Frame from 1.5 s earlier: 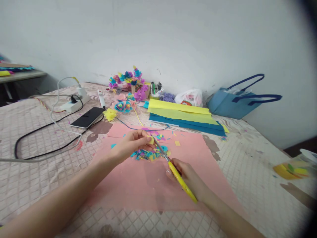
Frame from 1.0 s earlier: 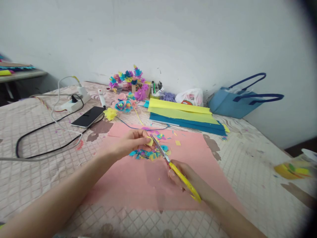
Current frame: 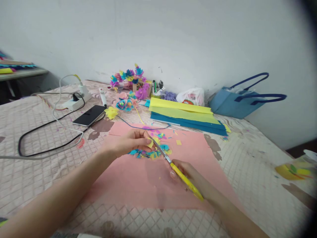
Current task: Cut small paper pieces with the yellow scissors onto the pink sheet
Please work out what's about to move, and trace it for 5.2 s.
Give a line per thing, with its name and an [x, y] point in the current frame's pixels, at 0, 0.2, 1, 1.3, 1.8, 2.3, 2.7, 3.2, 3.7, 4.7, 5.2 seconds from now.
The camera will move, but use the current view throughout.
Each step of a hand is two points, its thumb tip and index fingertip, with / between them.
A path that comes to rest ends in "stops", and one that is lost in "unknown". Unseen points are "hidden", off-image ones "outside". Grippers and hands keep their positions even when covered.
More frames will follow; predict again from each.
yellow-handled scissors: [171, 164] [171, 164] [172, 164] [171, 164] [171, 162] [170, 163] [170, 162] [172, 156] [182, 149] [182, 148] [178, 156]
small yellow paper piece: [151, 144] [151, 144] [150, 144] [150, 144] [154, 137] [153, 137] [153, 137] [156, 140] [168, 158] [168, 160] [157, 141]
left hand: [154, 143]/[149, 143] [154, 143]/[149, 143] [154, 144]/[149, 144] [154, 142]/[149, 143] [155, 135]/[152, 139] [153, 135]/[151, 140] [153, 135]/[151, 139] [157, 139]/[153, 143] [167, 154]/[167, 158] [169, 158]/[167, 159] [158, 140]/[153, 143]
right hand: [168, 175]/[178, 176] [168, 174]/[179, 176] [170, 175]/[178, 177] [171, 174]/[177, 178] [164, 170]/[172, 172] [163, 169]/[172, 172] [164, 169]/[172, 173] [165, 163]/[171, 169] [168, 160]/[173, 161] [169, 158]/[175, 158] [172, 162]/[176, 170]

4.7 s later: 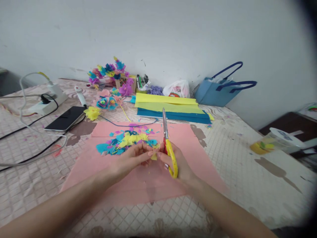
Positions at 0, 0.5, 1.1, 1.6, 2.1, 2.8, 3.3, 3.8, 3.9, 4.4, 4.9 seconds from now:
yellow-handled scissors: [167, 141] [163, 150] [159, 156] stops
small yellow paper piece: [154, 155] [141, 138] [137, 134] stops
left hand: [155, 153]/[154, 154] [142, 137]/[137, 140] [139, 133]/[135, 137] [138, 134]/[135, 137] [138, 134]/[135, 137] stops
right hand: [155, 153]/[161, 152] [157, 156]/[163, 163] [153, 163]/[161, 165] [154, 163]/[161, 165] [154, 164]/[161, 165] [155, 164]/[160, 166] [154, 165]/[165, 166] [158, 164]/[164, 166] [158, 164]/[164, 166] [160, 164]/[163, 167] [153, 160]/[163, 164]

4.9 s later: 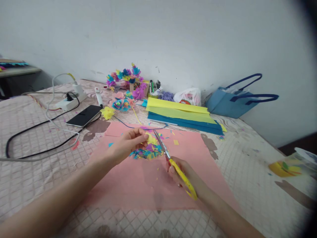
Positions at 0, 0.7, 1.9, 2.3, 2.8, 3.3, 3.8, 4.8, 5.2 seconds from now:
yellow-handled scissors: [171, 161] [168, 161] [166, 161] [166, 161] [173, 154] [178, 147] [173, 149] [173, 145] [174, 146]
left hand: [150, 136]/[146, 139] [151, 138]/[148, 140] [151, 137]/[148, 138] [151, 137]/[148, 138] [144, 135]/[144, 133] [151, 154]/[154, 155] [150, 152]/[151, 153] [155, 147]/[156, 146] [162, 156]/[160, 151]
right hand: [165, 166]/[173, 172] [161, 168]/[170, 172] [160, 170]/[167, 170] [160, 171]/[167, 171] [168, 159]/[173, 165] [170, 151]/[178, 159] [165, 156]/[171, 157] [162, 155]/[167, 152] [163, 156]/[168, 155]

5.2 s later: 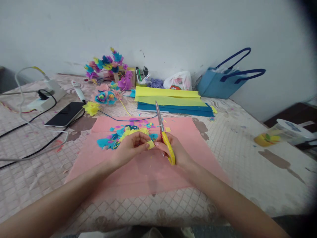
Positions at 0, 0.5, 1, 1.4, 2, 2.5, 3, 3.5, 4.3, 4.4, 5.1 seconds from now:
yellow-handled scissors: [163, 134] [164, 134] [164, 135] [167, 134] [167, 134] [166, 136] [164, 140] [157, 149] stops
small yellow paper piece: [151, 145] [153, 146] [153, 146] [154, 146] [154, 148] [154, 147] [146, 138] [134, 127] stops
left hand: [152, 145]/[150, 141] [147, 142]/[147, 138] [154, 149]/[152, 143] [152, 150]/[151, 143] [153, 150]/[152, 149] [152, 147]/[152, 148] [148, 138]/[145, 143] [137, 128]/[132, 133] stops
right hand: [153, 145]/[159, 142] [155, 145]/[160, 141] [154, 148]/[160, 143] [157, 146]/[162, 144] [157, 146]/[163, 144] [156, 150]/[161, 145] [155, 148]/[159, 149] [154, 159]/[157, 158] stops

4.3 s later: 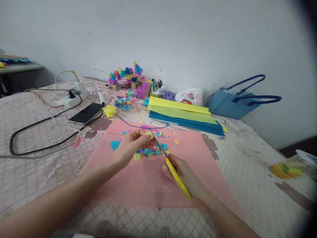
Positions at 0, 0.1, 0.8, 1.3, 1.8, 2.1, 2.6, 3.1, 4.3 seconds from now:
yellow-handled scissors: [167, 160] [167, 159] [168, 160] [168, 159] [169, 159] [170, 156] [179, 150] [182, 147] [178, 149]
small yellow paper piece: [150, 135] [150, 135] [150, 135] [150, 136] [150, 136] [155, 141] [166, 164] [165, 158] [167, 166]
left hand: [153, 135]/[147, 141] [153, 136]/[147, 140] [153, 135]/[147, 140] [153, 136]/[147, 139] [153, 137]/[146, 140] [157, 141]/[151, 145] [165, 161]/[168, 164] [165, 154]/[163, 160] [161, 165]/[170, 166]
right hand: [163, 169]/[167, 169] [163, 169]/[167, 169] [164, 168]/[168, 170] [165, 167]/[168, 170] [164, 165]/[171, 172] [169, 159]/[169, 169] [170, 164]/[171, 165] [168, 159]/[172, 159] [170, 168]/[171, 163]

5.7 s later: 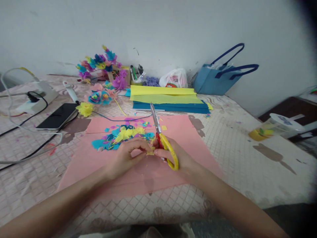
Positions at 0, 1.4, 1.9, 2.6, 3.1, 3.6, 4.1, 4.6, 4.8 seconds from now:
left hand: [146, 152]/[151, 154] [151, 151]/[147, 149] [152, 155]/[148, 150] [152, 154]/[146, 156] [152, 155]/[146, 157] [151, 156]/[146, 159] [152, 155]/[148, 157] [153, 158]/[151, 160] [152, 158]/[150, 163]

